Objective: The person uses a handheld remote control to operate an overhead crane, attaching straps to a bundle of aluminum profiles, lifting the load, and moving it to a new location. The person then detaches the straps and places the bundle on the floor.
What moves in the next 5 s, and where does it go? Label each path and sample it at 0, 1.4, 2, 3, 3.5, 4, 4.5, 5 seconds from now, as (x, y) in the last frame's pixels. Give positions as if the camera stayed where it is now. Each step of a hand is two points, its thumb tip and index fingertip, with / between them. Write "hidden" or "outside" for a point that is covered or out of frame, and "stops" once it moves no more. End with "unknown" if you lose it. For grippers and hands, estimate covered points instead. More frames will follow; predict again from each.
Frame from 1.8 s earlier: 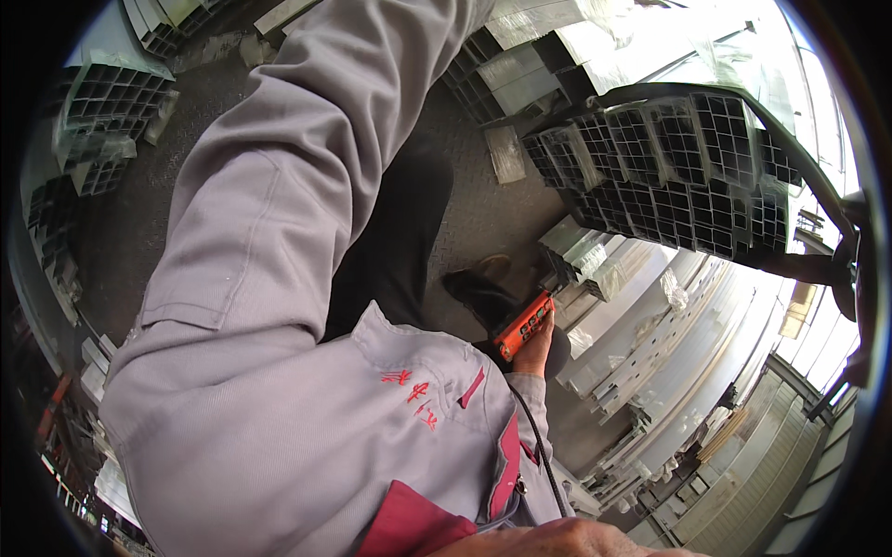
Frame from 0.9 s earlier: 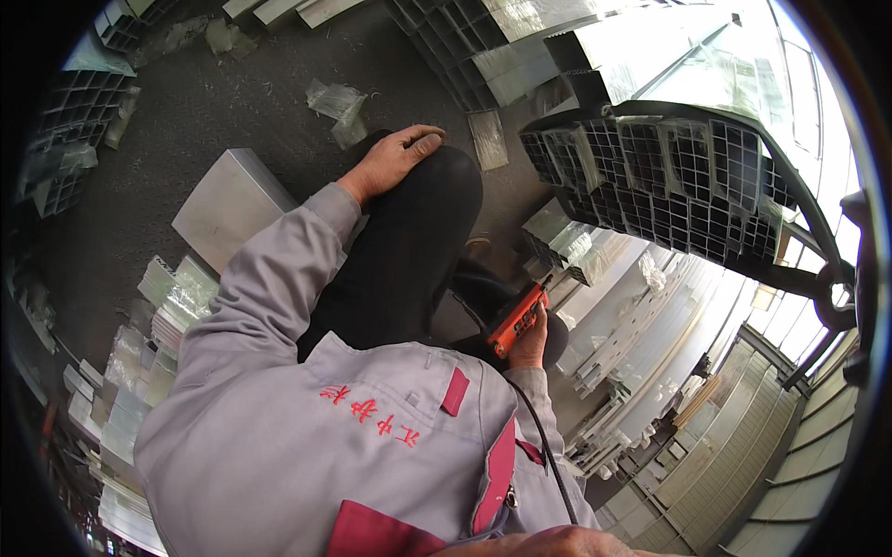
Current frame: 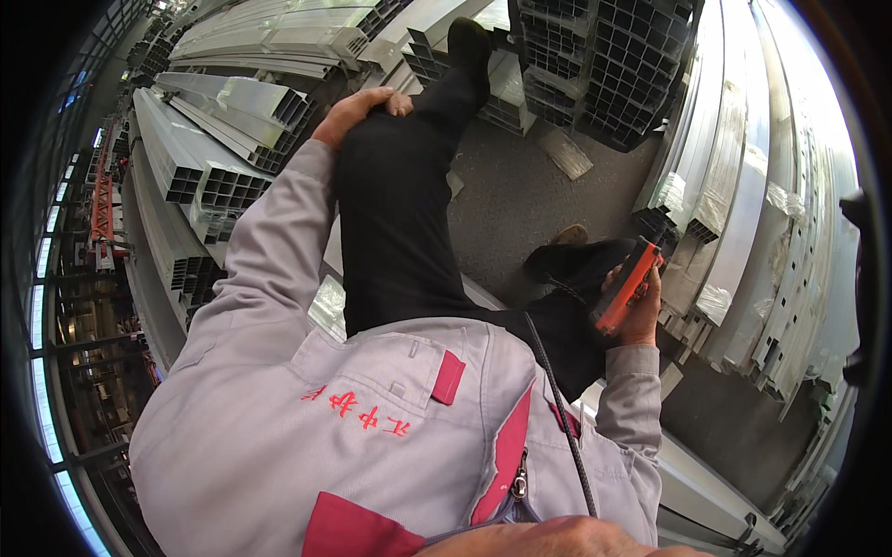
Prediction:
orange crane remote control: (626, 287) (644, 287) (651, 284) (637, 241) (630, 238) (635, 250) (627, 253) (626, 262)
short aluminum spacer bar: (439, 15) (439, 15) outside (461, 8) (418, 74) (426, 77) (452, 72) (468, 57)
left hand: (384, 92)/(382, 115) (431, 70)/(410, 56) (451, 33)/(433, 27) (422, 67)/(396, 52) (388, 123)/(374, 121) (384, 153)/(370, 129) (419, 140)/(395, 110) (440, 109)/(416, 96)
right hand: (658, 264)/(629, 257) (672, 263)/(645, 258) (676, 268)/(651, 255) (673, 229)/(655, 219) (668, 222)/(645, 215) (673, 233)/(651, 226) (661, 235)/(641, 229) (659, 246)/(640, 240)

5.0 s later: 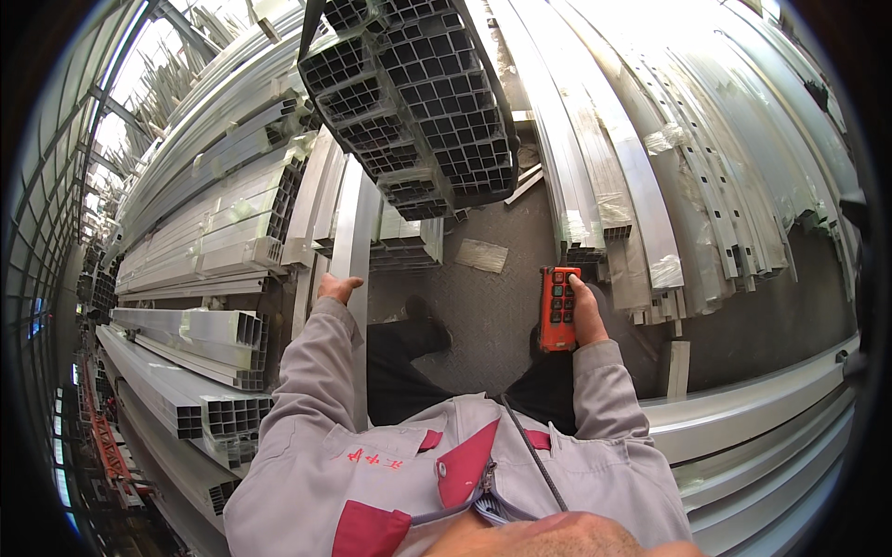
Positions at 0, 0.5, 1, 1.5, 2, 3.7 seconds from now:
orange crane remote control: (559, 308) (566, 300) (569, 299) (575, 305) (582, 312) (607, 293)
short aluminum spacer bar: (354, 230) (339, 265) (350, 276) (433, 225) (498, 201) (543, 143)
left hand: (358, 282)/(336, 280) (331, 335)/(315, 323) (324, 345)/(307, 316) (415, 253)/(410, 224) (490, 200)/(487, 184) (512, 142)/(519, 152)
right hand: (574, 275)/(557, 283) (582, 268)/(565, 272) (585, 268)/(569, 271) (596, 275)/(578, 280) (608, 277)/(582, 291) (628, 280)/(603, 289)

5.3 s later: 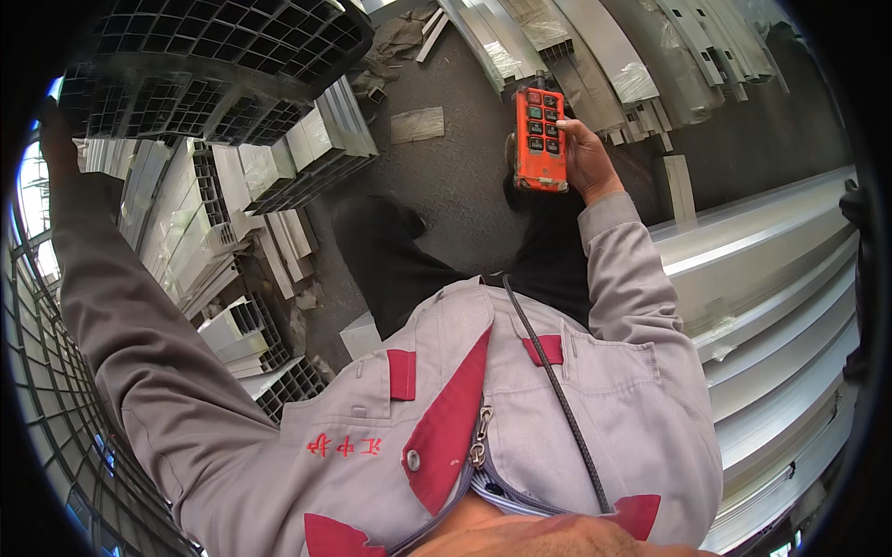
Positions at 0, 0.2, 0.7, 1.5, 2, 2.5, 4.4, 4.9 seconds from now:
orange crane remote control: (539, 139) (539, 141) (537, 137) (535, 144) (525, 157) (536, 152) stops
bundle of square aluminum profiles: hidden hidden (222, 73) (213, 28) (215, 14) outside hidden hidden
right hand: (562, 119)/(535, 112) (555, 132)/(529, 113) (553, 143)/(527, 113) (550, 150)/(531, 113) (542, 150)/(524, 120) (553, 144)/(531, 124) (538, 140)/(534, 124) (550, 142)/(530, 118)

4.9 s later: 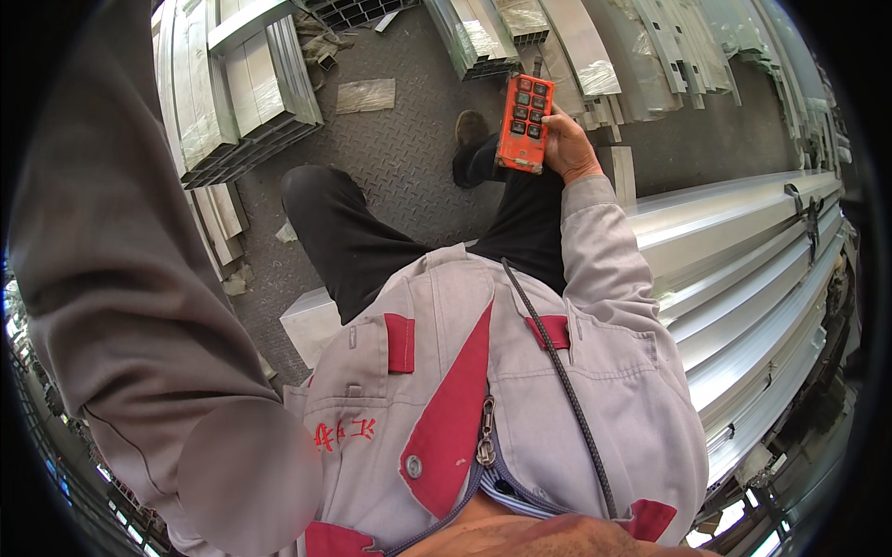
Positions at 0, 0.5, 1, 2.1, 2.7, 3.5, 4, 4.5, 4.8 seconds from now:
orange crane remote control: (525, 124) (524, 125) (538, 118) (548, 117) (547, 114) (557, 114) (543, 99) stops
right hand: (545, 117)/(525, 92) (538, 118)/(524, 95) (556, 106)/(538, 99) (556, 113)/(543, 96) (556, 103)/(542, 96) (571, 91)/(551, 86) (564, 77)/(544, 75) (556, 81)/(540, 80) (556, 87)/(540, 81)

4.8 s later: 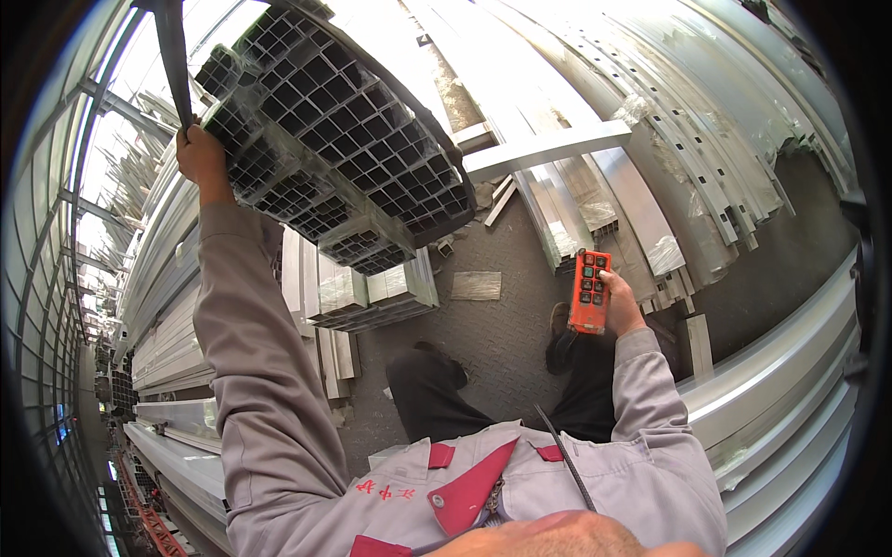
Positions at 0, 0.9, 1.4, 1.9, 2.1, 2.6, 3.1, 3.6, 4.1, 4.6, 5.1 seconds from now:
bundle of square aluminum profiles: (334, 146) (330, 170) (330, 168) (340, 173) (339, 171) (338, 155) (336, 142) (337, 136) (338, 141) (338, 152) (338, 152)
black lifting strap: (177, 77) (163, 96) (162, 96) (168, 101) (167, 100) (179, 77) (204, 90) (226, 80) (243, 74) stops
left hand: (191, 128)/(198, 118) (177, 123)/(179, 119) (179, 125)/(179, 120) (176, 127)/(180, 122) (184, 122)/(182, 123) (194, 130)/(200, 118) (213, 133)/(215, 131) (227, 135)/(220, 128) (234, 125)/(230, 118) (228, 125)/(230, 121) (230, 121)/(236, 123)
right hand: (605, 273)/(591, 269) (608, 287)/(594, 266) (602, 297)/(591, 267) (606, 275)/(592, 266) (608, 274)/(594, 270) (607, 274)/(593, 264) (597, 264)/(581, 257) (604, 258)/(588, 254) stops

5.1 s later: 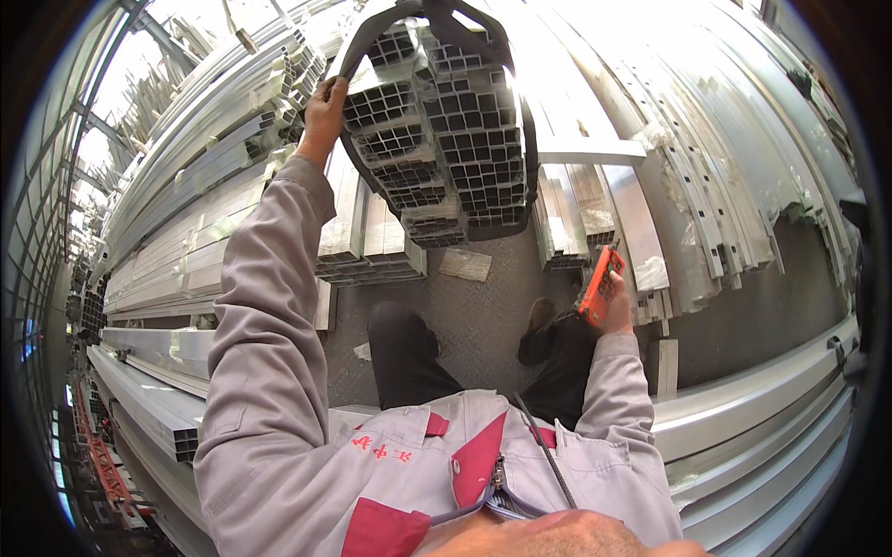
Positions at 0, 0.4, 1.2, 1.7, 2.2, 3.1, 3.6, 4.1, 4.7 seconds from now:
orange crane remote control: (601, 285) (604, 279) (664, 441) (664, 440) hidden hidden hidden hidden hidden
black lifting strap: (360, 45) (341, 38) (325, 23) (355, 45) (363, 46) (373, 41) (399, 40) (431, 75) (398, 129)
crane hook with yellow block: (439, 17) (439, 17) (439, 17) (439, 17) (439, 17) (422, 7) (475, 32) (500, 77) (392, 82)
left hand: (340, 80)/(335, 79) (323, 76)/(331, 86) (304, 90)/(300, 81) (335, 82)/(339, 81) (359, 80)/(351, 70) (365, 71)/(368, 70) (351, 71)/(371, 76) (399, 103)/(396, 75) (386, 173)/(389, 145)
right hand: (613, 271)/(600, 267) (622, 276)/(616, 268) (674, 426)/(690, 440) (678, 428)/(685, 435) (697, 322)/(719, 309) outside (464, 2)/(468, 8) (501, 27)/(504, 41) (413, 42)/(394, 55)

